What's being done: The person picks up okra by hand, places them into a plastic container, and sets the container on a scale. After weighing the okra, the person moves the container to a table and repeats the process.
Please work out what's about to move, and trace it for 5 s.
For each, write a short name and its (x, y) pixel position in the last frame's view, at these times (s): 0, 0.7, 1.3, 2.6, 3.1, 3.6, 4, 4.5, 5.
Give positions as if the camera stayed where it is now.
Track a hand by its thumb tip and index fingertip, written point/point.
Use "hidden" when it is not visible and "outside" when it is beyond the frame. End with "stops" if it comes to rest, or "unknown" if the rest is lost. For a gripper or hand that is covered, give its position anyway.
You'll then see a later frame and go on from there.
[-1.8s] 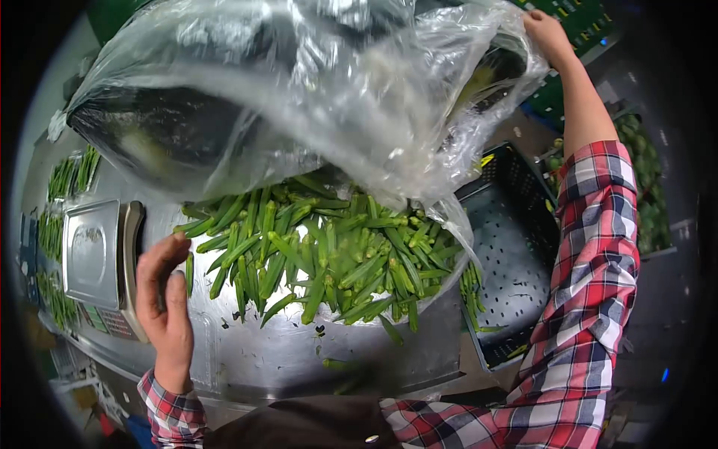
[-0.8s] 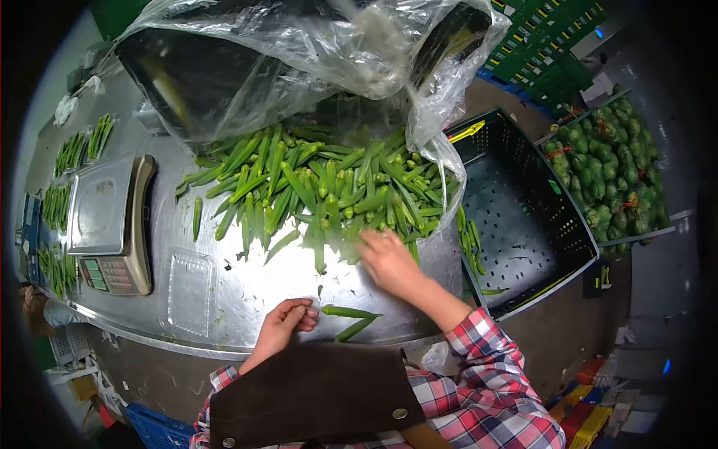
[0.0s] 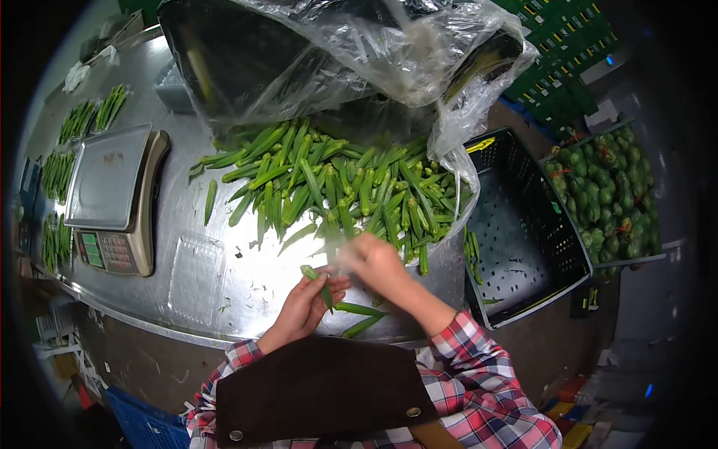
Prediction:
bunch of green okra: (319, 286) (294, 296) (290, 299) (289, 286) (187, 276) (212, 295) (201, 294) (183, 292) (183, 292)
green okra pod: hidden hidden hidden hidden (332, 246) (188, 265) (193, 254) stops
bunch of green okra: hidden hidden hidden hidden hidden hidden hidden (241, 286) (264, 261)
left hand: (319, 275)/(331, 268) (295, 287)/(300, 272) (281, 282)/(294, 266) (277, 272)/(290, 255) (211, 289)/(197, 270) (210, 321)/(205, 294) (202, 310)/(200, 289) (238, 282)/(251, 278) (261, 243)/(275, 242)
right hand: (343, 256)/(352, 247) (331, 236)/(345, 236) (314, 274)/(328, 265) (356, 204)/(372, 202) (341, 251)/(348, 245) (204, 264)/(207, 258) (258, 277)/(269, 271) (257, 281)/(270, 279) (290, 260)/(307, 263)

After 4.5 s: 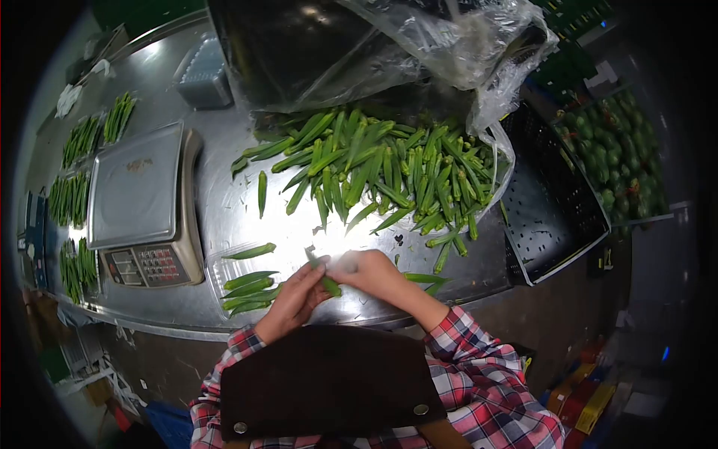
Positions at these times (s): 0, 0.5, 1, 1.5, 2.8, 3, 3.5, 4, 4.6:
bunch of green okra: (323, 273) (342, 245) (368, 247) (361, 235) (256, 270) (242, 271) (255, 271) stops
left hand: (317, 269)/(326, 263) (333, 227)/(342, 225) (353, 229)/(358, 219) (341, 220)/(351, 213) (259, 291)/(255, 251) (230, 295)/(216, 263) (235, 270)/(237, 254) (317, 264)/(321, 256) (386, 247)/(385, 233)
right hand: (336, 265)/(345, 261) (366, 240)/(377, 241) (379, 216)/(391, 215) (370, 215)/(383, 222) (370, 216)/(374, 210) (311, 265)/(312, 255) (299, 277)/(299, 264) (421, 203)/(431, 204) (436, 218)/(445, 220)

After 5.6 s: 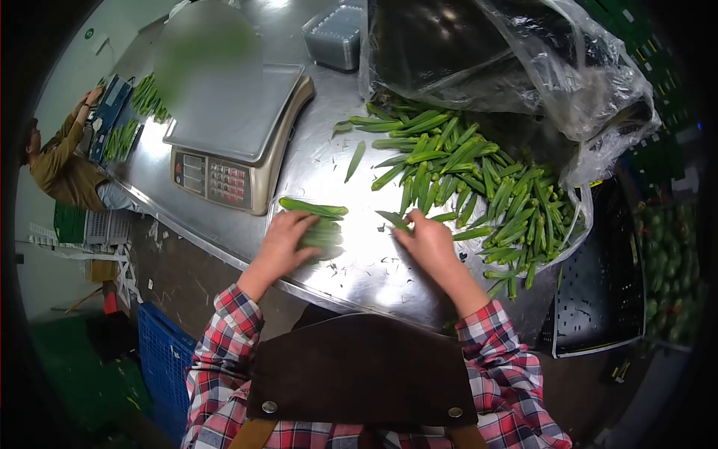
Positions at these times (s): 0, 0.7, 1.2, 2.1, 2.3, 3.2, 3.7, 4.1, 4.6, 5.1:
clear plastic tray: (311, 230) (311, 232) (300, 161) (257, 128) (257, 128) (232, 164) (215, 134) (215, 134) (215, 134) (205, 145)
bunch of green okra: (315, 245) (307, 249) (286, 183) (243, 147) (243, 147) (218, 182) (189, 150) (189, 150) (189, 150) (186, 161)
bunch of green okra: (320, 230) (313, 230) (297, 160) (254, 129) (254, 129) (222, 160) (199, 134) (199, 134) (199, 134) (194, 142)
small bunch of green okra: (313, 209) (316, 209) (298, 134) (258, 105) (258, 105) (230, 138) (220, 116) (220, 116) (220, 116) (203, 123)
green okra pod: hidden hidden hidden hidden hidden hidden (225, 128) (273, 159) (307, 192) (277, 141)
left hand: (311, 243)/(311, 218) (271, 241)/(268, 226) (228, 216)/(231, 203) (291, 245)/(296, 235) (285, 248)/(291, 240) (185, 175)/(200, 168) (185, 194)/(198, 189) (182, 199)/(197, 196) (181, 181)/(198, 184) (181, 170)/(194, 168)
right hand: (398, 231)/(411, 223) (355, 259)/(366, 257) (353, 184)/(359, 184) (328, 168)/(328, 174) (297, 154)/(305, 151) (262, 159)/(273, 154) (231, 125)/(233, 111) (279, 147)/(278, 146) (286, 159)/(294, 162) (256, 134)/(266, 139)

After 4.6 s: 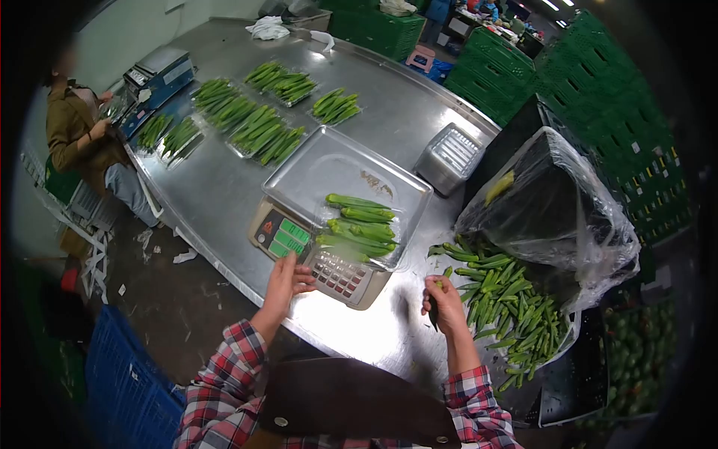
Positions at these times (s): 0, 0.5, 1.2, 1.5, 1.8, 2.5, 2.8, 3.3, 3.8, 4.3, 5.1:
clear plastic tray: (361, 229) (345, 233) (202, 179) stops
clear plastic tray: hidden (458, 150) (458, 150) (457, 149) (467, 143) (447, 366) (415, 352) (435, 356) stops
bunch of green okra: (355, 245) (343, 252) (206, 186) (210, 186) (210, 186) hidden hidden hidden hidden hidden hidden
bunch of green okra: (361, 230) (353, 233) (203, 175) (205, 176) (205, 176) hidden hidden hidden hidden hidden hidden
small bunch of green okra: (360, 207) (349, 209) (194, 167) (195, 169) (195, 169) hidden hidden hidden hidden hidden hidden
green okra pod: (433, 309) (426, 265) hidden hidden hidden hidden hidden hidden hidden (447, 374) (447, 374)
left hand: (292, 254)/(299, 259) (300, 243)/(311, 246) (184, 201)/(191, 203) (187, 205)/(178, 205) (237, 211)/(239, 200) (404, 367)/(417, 368) (421, 391)/(428, 386) (461, 376)/(461, 374) (488, 361)/(488, 366) (493, 361)/(494, 358) (499, 365)/(499, 358)
right hand: (427, 280)/(424, 281) (413, 252)/(412, 256) (458, 181)/(457, 178) (458, 173)/(459, 172) (470, 180)/(472, 176) (466, 378)/(474, 369) (437, 356)/(445, 346) (485, 343)/(486, 339) (498, 375)/(502, 377) (522, 344)/(526, 347) (509, 347)/(511, 343)

